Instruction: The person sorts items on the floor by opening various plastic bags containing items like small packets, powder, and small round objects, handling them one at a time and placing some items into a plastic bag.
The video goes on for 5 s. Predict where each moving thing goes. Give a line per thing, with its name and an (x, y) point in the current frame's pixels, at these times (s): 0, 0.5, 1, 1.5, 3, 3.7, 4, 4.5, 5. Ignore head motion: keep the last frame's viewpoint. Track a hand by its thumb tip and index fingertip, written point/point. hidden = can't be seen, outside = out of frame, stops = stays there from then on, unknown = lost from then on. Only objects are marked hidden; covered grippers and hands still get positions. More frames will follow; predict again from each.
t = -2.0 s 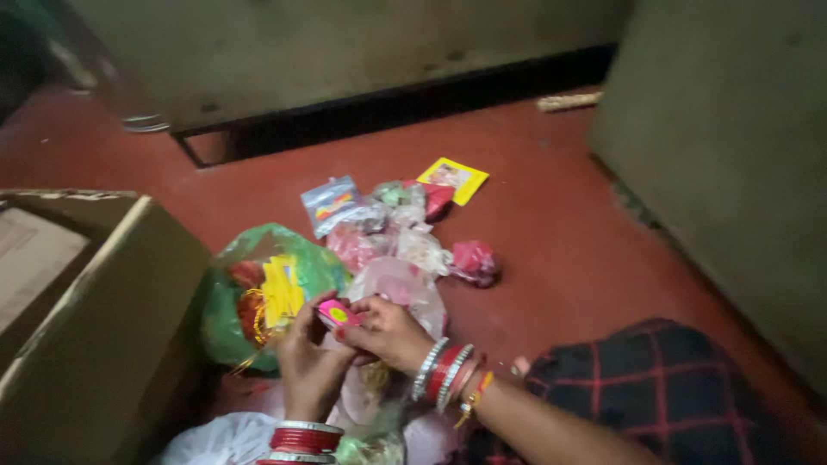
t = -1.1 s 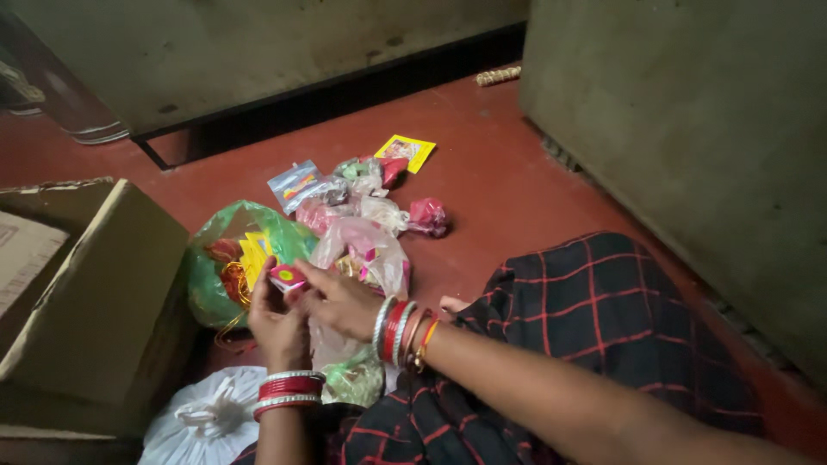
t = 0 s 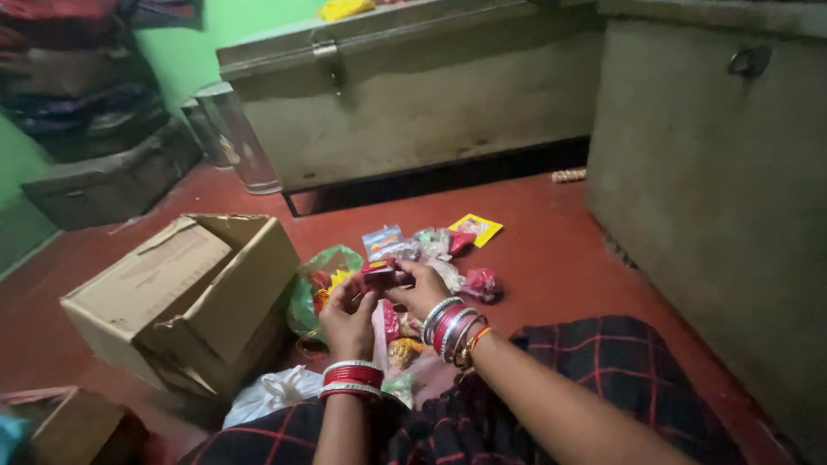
small pink box with yellow sticker: (381, 274) (371, 272) (328, 228) (303, 214) (312, 275) (319, 301) (330, 308) (349, 310) (349, 310)
left hand: (372, 292)/(362, 275) (377, 290)/(370, 276) (326, 244)/(326, 242) (314, 227)/(310, 223) (300, 303)/(303, 299) (324, 314)/(314, 327) (329, 322)/(316, 320) (344, 325)/(334, 320) (354, 328)/(340, 311)
right hand: (387, 292)/(385, 264) (391, 286)/(385, 259) (338, 244)/(334, 233) (311, 218)/(318, 214) (330, 279)/(323, 272) (348, 295)/(343, 295) (353, 290)/(353, 289) (363, 307)/(365, 304) (383, 294)/(388, 314)

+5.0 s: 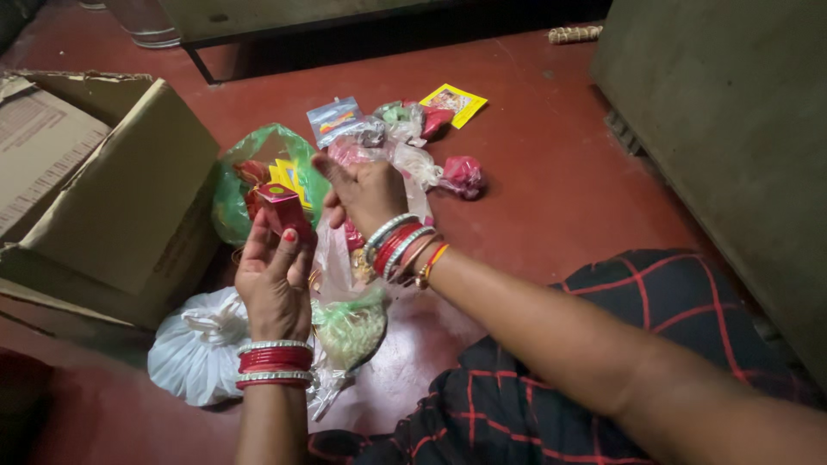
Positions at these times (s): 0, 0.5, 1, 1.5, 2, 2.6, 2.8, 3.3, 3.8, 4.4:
small pink box with yellow sticker: (280, 209) (295, 217) (283, 209) (292, 215) (291, 214) (295, 231) (300, 226) (336, 198) (363, 201) (359, 217)
translucent pale pink plastic bag: (355, 252) (355, 252) (355, 252) (355, 252) (355, 252) (355, 252) (355, 252) (355, 252) (365, 199) (364, 220)
left hand: (290, 235)/(268, 211) (289, 238)/(295, 226) (279, 236)/(287, 229) (283, 240)/(291, 226) (289, 240)/(290, 225) (273, 237)/(285, 222) (284, 241)/(290, 226) (299, 247)/(296, 236) (368, 270)/(357, 239) (307, 261)/(295, 242)
right hand: (331, 184)/(341, 212) (301, 248)/(294, 193) (306, 221)/(312, 206) (304, 250)/(292, 199) (311, 245)/(299, 211) (322, 241)/(321, 232) (312, 250)/(304, 206) (326, 228)/(329, 187) (359, 226)/(359, 194) (356, 245)/(359, 210)

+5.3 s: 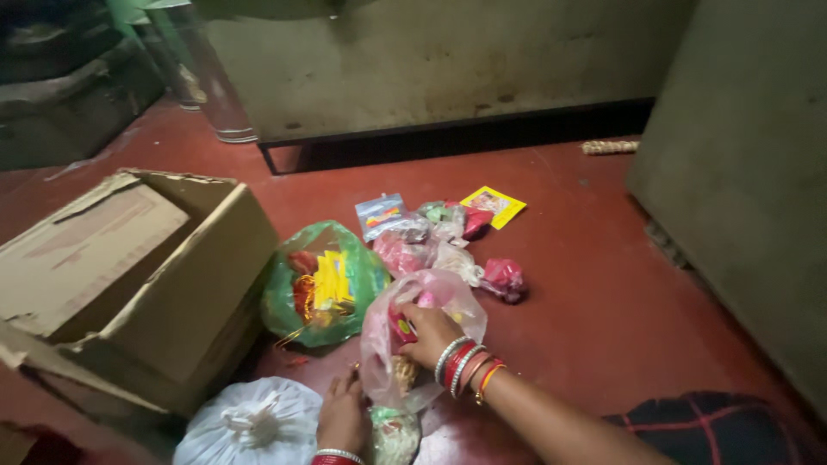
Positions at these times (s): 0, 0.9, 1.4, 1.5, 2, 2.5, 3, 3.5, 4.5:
small pink box with yellow sticker: (402, 325) (507, 363) (463, 354) (448, 350) (419, 372) (393, 346) (415, 337) (445, 351) (456, 367)
left hand: (363, 400)/(364, 372) (410, 366)/(409, 354) (400, 353)/(377, 318) (404, 359)/(370, 314) (394, 359)/(357, 316) (394, 364)/(372, 328) (389, 369)/(364, 337) (386, 370)/(361, 335) (382, 366)/(357, 335)
right hand: (398, 353)/(396, 311) (391, 330)/(396, 295) (394, 337)/(393, 304) (394, 342)/(396, 303) (388, 341)/(385, 334) (405, 333)/(398, 311) (403, 336)/(407, 315) (390, 353)/(396, 332) (410, 322)/(413, 305)

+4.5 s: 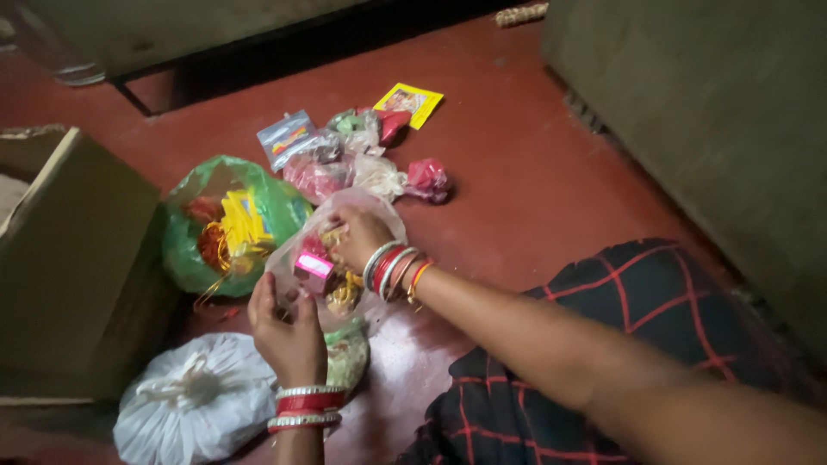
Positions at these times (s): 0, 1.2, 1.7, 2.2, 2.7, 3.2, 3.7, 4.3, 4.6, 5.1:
translucent pale pink plastic bag: (336, 256) (331, 248) (347, 256) (337, 251) (328, 260) (331, 273) stops
pouch of dark pink powder: (428, 180) (428, 180) (438, 170) (433, 165) (347, 156) (268, 263) (275, 261) (275, 267) (277, 267) (284, 272)
left hand: (306, 295)/(269, 271) (294, 296)/(275, 273) (294, 294)/(273, 274) (294, 295)/(277, 275) (290, 295)/(271, 275) (265, 285)/(252, 262) (279, 286)/(257, 280) (285, 287)/(265, 279) (289, 286)/(269, 281) (291, 287)/(273, 285)
right hand: (333, 244)/(332, 225) (362, 264)/(364, 246) (404, 211)/(414, 180) (432, 215)/(426, 180) (373, 154)/(367, 146) (285, 237)/(285, 241) (294, 272)/(290, 236) (303, 281)/(287, 225) (303, 263)/(295, 244) (308, 256)/(297, 228)

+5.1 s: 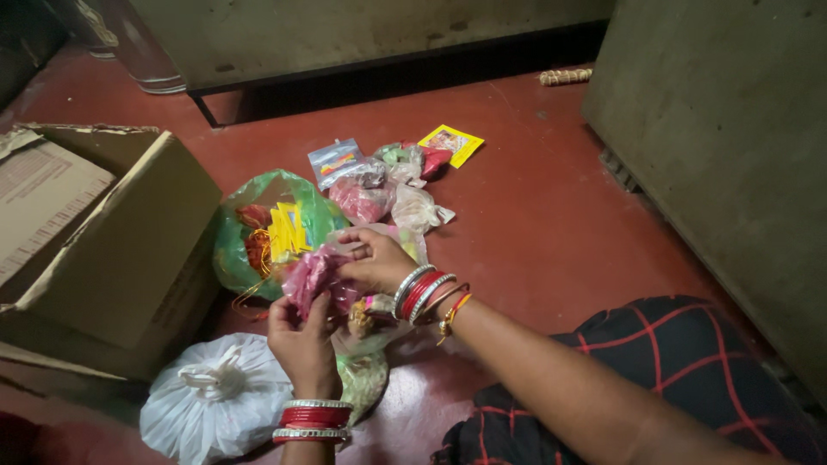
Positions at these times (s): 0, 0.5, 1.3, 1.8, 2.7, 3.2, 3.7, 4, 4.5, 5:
translucent pale pink plastic bag: (382, 284) (382, 284) (382, 284) (382, 284) (382, 284) (388, 261) (398, 266) (394, 267) (385, 264) (370, 268)
pouch of dark pink powder: (318, 280) (312, 281) (321, 279) (323, 277) (335, 275) (344, 275) (344, 273) (340, 278) stops
left hand: (323, 295)/(307, 291) (327, 291)/(284, 280) (328, 295)/(302, 295) (329, 300)/(281, 263) (328, 311)/(312, 287) (322, 294)/(311, 278) (322, 298)/(311, 284) (321, 295)/(312, 281) (318, 298)/(306, 282) (318, 301)/(302, 287)
right hand: (341, 269)/(334, 242) (339, 270)/(338, 261) (335, 282)/(330, 259) (337, 276)/(331, 257) (357, 277)/(355, 265) (373, 278)/(362, 256) (365, 284)/(375, 265) (366, 292)/(358, 277) (372, 275)/(362, 269) (419, 224)/(414, 210)

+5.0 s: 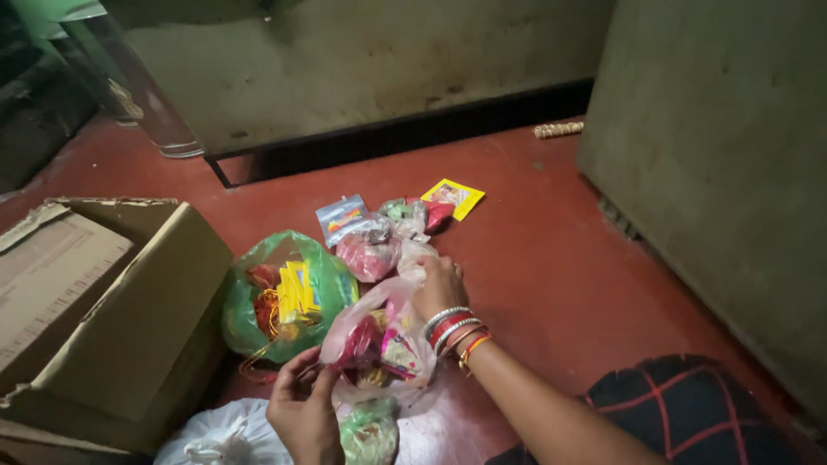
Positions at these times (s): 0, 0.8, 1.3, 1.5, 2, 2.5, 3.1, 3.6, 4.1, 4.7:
translucent pale pink plastic bag: (381, 342) (368, 341) (370, 333) (367, 336) (369, 368) stops
knotted whitish pouch of small round items: (415, 260) (415, 260) (418, 260) (398, 259) (323, 302) (334, 325) (350, 327) (353, 339) (351, 366) (350, 375)
left hand: (331, 367)/(315, 352) (321, 364)/(306, 354) (322, 364)/(310, 355) (319, 360)/(305, 348) (314, 354)/(300, 332) (344, 361)/(315, 342) (335, 353)/(316, 335) (326, 351)/(333, 342) (337, 359)/(327, 351) (326, 364)/(315, 360)
right hand: (428, 283)/(424, 269) (416, 304)/(404, 285) (424, 294)/(424, 267) (399, 276)/(394, 240) (354, 254)/(323, 235) (375, 298)/(372, 282) (372, 302)/(365, 301) (370, 309)/(361, 309) (358, 353)/(356, 346) (330, 358)/(330, 339)

